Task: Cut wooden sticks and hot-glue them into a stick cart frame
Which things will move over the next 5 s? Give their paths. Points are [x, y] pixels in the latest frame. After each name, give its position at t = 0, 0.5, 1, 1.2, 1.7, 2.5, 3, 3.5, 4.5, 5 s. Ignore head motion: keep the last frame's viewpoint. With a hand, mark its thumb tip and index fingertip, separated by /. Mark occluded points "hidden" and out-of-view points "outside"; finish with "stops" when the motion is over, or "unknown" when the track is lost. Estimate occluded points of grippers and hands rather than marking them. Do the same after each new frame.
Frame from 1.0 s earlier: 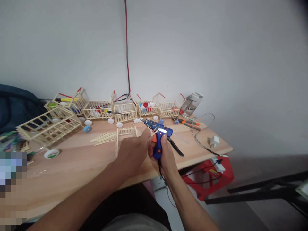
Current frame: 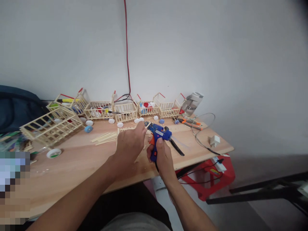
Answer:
thin wooden stick: [148, 127] [149, 128] [145, 126] [144, 126] [147, 128] [144, 126] [153, 135] [154, 134] [149, 133] [148, 128]
left hand: [143, 129]/[140, 131] [145, 131]/[142, 134] [142, 129]/[138, 130] [140, 129]/[137, 129] [142, 133]/[140, 135] [139, 131]/[136, 134] [146, 139]/[144, 140] [146, 137]/[144, 141] [146, 133]/[142, 139] [143, 131]/[138, 138]
right hand: [160, 137]/[150, 144] [158, 139]/[149, 145] [156, 141]/[148, 145] [156, 140]/[148, 146] [161, 139]/[150, 149] [167, 135]/[153, 150] [174, 135]/[155, 155] [174, 133]/[154, 147] [173, 135]/[154, 148] [173, 133]/[156, 145]

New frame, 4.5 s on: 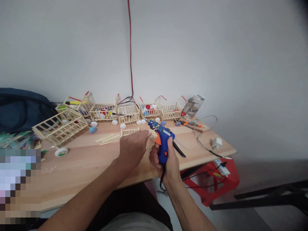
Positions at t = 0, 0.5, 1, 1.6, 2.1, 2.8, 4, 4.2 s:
thin wooden stick: [151, 133] [150, 129] [145, 126] [153, 134] [149, 129] [142, 125] [148, 128] [145, 126]
left hand: [147, 134]/[144, 139] [145, 132]/[141, 139] [141, 128]/[137, 135] [148, 138]/[145, 145] [140, 134]/[139, 140] [139, 128]/[133, 136] [144, 133]/[142, 143] [140, 131]/[138, 140]
right hand: [174, 136]/[155, 149] [173, 134]/[157, 146] [170, 136]/[154, 147] [167, 138]/[152, 152] [164, 139]/[149, 151] [164, 139]/[152, 150] [159, 142]/[152, 150] [159, 143]/[152, 150]

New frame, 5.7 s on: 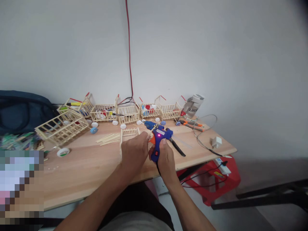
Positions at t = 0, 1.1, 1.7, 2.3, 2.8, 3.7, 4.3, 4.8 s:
blue hot glue gun: [159, 133] [160, 132] [162, 132] [163, 132] [162, 130] [160, 129] [166, 128] [172, 129]
thin wooden stick: [151, 132] [154, 130] [152, 126] [149, 125] [145, 120] [149, 122] [141, 116] [141, 113]
left hand: [147, 136]/[145, 144] [149, 137]/[147, 144] [146, 133]/[144, 142] [144, 131]/[142, 139] [141, 125]/[138, 131] [145, 127]/[142, 133] [138, 121]/[135, 126] [139, 120]/[142, 124]
right hand: [163, 139]/[153, 150] [165, 138]/[153, 149] [169, 138]/[156, 150] [169, 137]/[156, 149] [172, 132]/[157, 145] [168, 127]/[156, 140] [177, 129]/[162, 142] [178, 127]/[168, 138]

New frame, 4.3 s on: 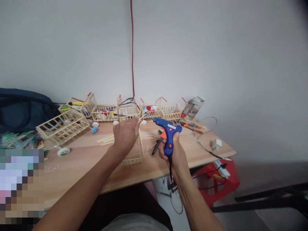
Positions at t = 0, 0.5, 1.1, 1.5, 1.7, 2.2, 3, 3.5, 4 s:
blue hot glue gun: [168, 130] [173, 131] [168, 131] [166, 132] [166, 132] [200, 128] [204, 130] [186, 129] [183, 129]
thin wooden stick: [143, 117] [143, 114] [157, 123] [155, 120] [154, 120] [144, 114] [149, 117] [149, 118] [153, 118]
left hand: [139, 122]/[136, 127] [141, 122]/[143, 125] [153, 128]/[154, 136] [151, 125]/[150, 131] [150, 124]/[147, 129] [142, 117]/[139, 127] [142, 122]/[143, 126] [141, 122]/[140, 125] [147, 121]/[144, 125]
right hand: [179, 131]/[163, 143] [179, 129]/[169, 140] [174, 130]/[164, 142] [172, 131]/[163, 142] [171, 132]/[163, 144] [207, 128]/[193, 136] [200, 132]/[194, 138] [184, 133]/[179, 134] [183, 132]/[180, 132]

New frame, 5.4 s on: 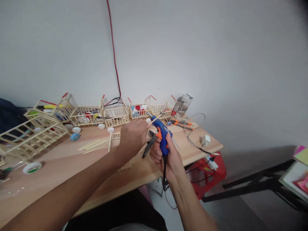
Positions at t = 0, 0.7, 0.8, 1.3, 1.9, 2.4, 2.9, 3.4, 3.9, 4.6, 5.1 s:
blue hot glue gun: [162, 132] [161, 132] [161, 132] [161, 132] [161, 131] [164, 130] [164, 132] [167, 130] [165, 130] [164, 129] [169, 129]
thin wooden stick: [153, 121] [162, 127] [161, 127] [154, 123] [150, 122] [151, 121] [155, 123] [149, 116] [147, 119] [145, 120] [140, 116]
left hand: [148, 126]/[146, 132] [149, 133]/[148, 138] [149, 133]/[148, 138] [145, 130]/[144, 134] [144, 127]/[144, 131] [145, 127]/[143, 131] [146, 131]/[147, 134] [143, 125]/[143, 130] [142, 127]/[141, 131] [140, 126]/[138, 131] [133, 124]/[133, 128]
right hand: [167, 131]/[158, 142] [168, 131]/[155, 147] [168, 132]/[155, 150] [164, 137]/[151, 151] [161, 137]/[153, 151] [169, 133]/[157, 144] [166, 136]/[155, 148] [173, 133]/[160, 143] [172, 131]/[160, 144] [167, 136]/[156, 147] [170, 136]/[160, 148]

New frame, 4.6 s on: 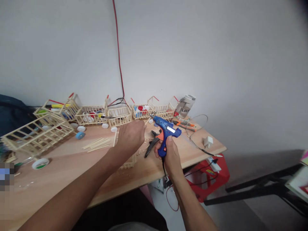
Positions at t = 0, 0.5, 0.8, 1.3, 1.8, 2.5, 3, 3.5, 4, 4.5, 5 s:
blue hot glue gun: [167, 130] [172, 130] [172, 132] [167, 133] [184, 131] [195, 128] [197, 128] [205, 130] [211, 132] [201, 128] [193, 126]
thin wooden stick: [148, 121] [143, 116] [145, 116] [148, 119] [144, 122] [142, 125] [147, 123] [147, 124] [149, 117] [149, 110] [165, 106]
left hand: [143, 126]/[141, 131] [137, 123]/[136, 128] [137, 125]/[136, 129] [142, 127]/[141, 132] [138, 127]/[136, 132] [133, 132]/[134, 135] [140, 130]/[138, 133] [142, 127]/[138, 132] [143, 120]/[140, 126] [143, 113]/[141, 119] [157, 109]/[155, 111]
right hand: [170, 136]/[158, 147] [172, 136]/[163, 148] [168, 141]/[164, 150] [164, 142]/[161, 151] [182, 140]/[172, 151] [198, 133]/[185, 141] [200, 134]/[188, 141] [197, 135]/[191, 139] [204, 135]/[195, 140] [194, 131]/[187, 132] [188, 129]/[183, 130]

